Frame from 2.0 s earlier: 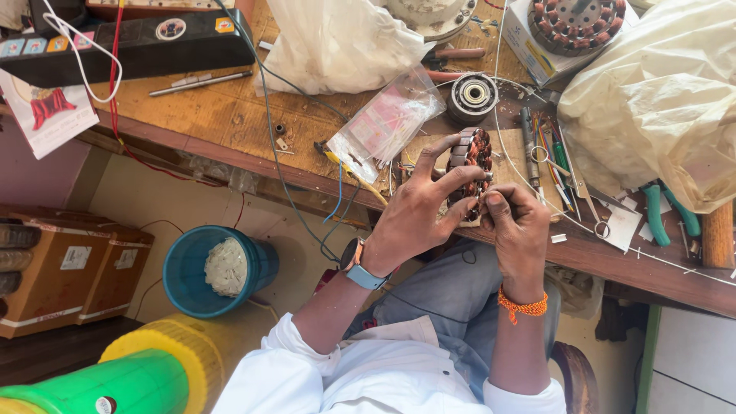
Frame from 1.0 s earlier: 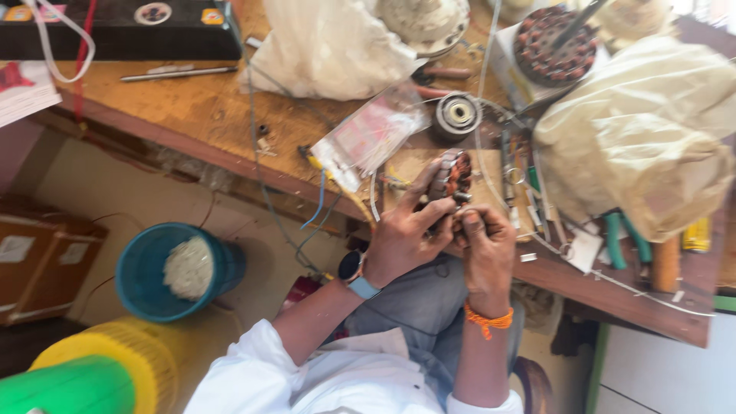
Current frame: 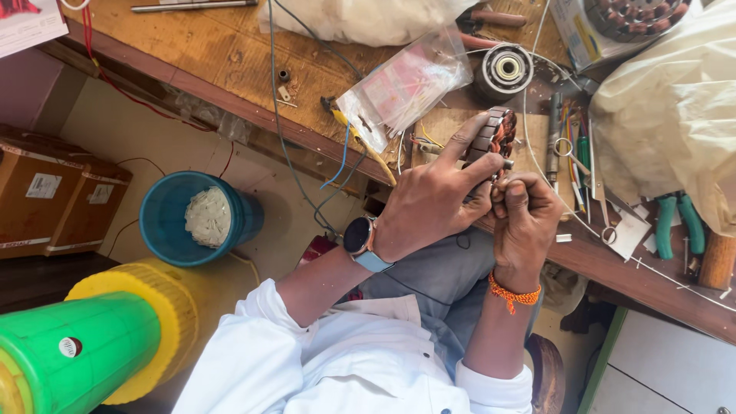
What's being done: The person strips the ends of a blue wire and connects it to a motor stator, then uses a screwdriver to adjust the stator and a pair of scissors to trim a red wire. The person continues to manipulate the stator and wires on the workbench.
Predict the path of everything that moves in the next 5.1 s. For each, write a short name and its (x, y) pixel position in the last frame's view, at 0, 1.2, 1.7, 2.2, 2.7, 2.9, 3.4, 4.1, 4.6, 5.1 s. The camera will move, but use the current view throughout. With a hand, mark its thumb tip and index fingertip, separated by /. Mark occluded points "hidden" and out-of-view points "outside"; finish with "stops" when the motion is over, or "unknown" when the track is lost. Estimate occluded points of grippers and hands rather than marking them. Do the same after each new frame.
right hand: (517, 185)/(504, 186) (521, 184)/(507, 182) (510, 197)/(507, 191) (517, 200)/(522, 204) (502, 187)/(530, 183) (493, 186)/(513, 178) (491, 189)/(501, 179) (490, 177)/(499, 173) (498, 178)/(520, 162) (486, 181)/(496, 172)

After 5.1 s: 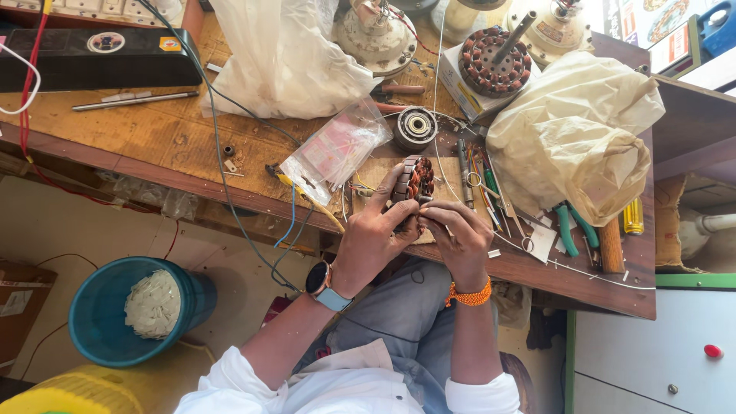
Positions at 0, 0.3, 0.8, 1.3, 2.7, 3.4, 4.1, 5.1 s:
right hand: (422, 217)/(428, 207) (428, 208)/(417, 217) (422, 219)/(425, 208) (435, 209)/(429, 204) (418, 221)/(422, 213) (423, 220)/(425, 209) (425, 211)/(434, 197) (416, 218)/(425, 212)

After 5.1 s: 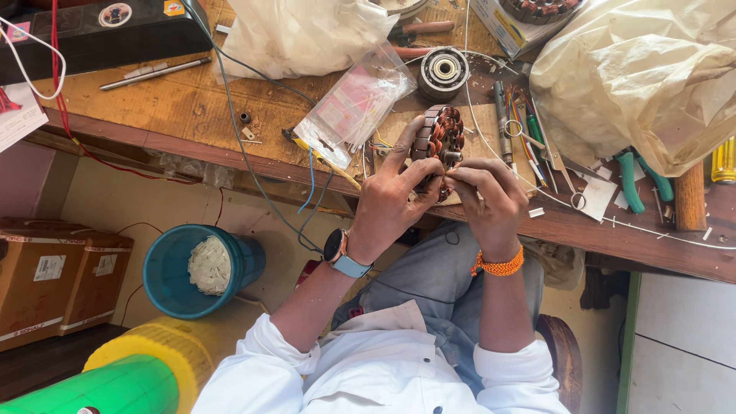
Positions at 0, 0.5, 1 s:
right hand: (446, 177)/(456, 170) (461, 169)/(463, 153) (452, 175)/(451, 178)

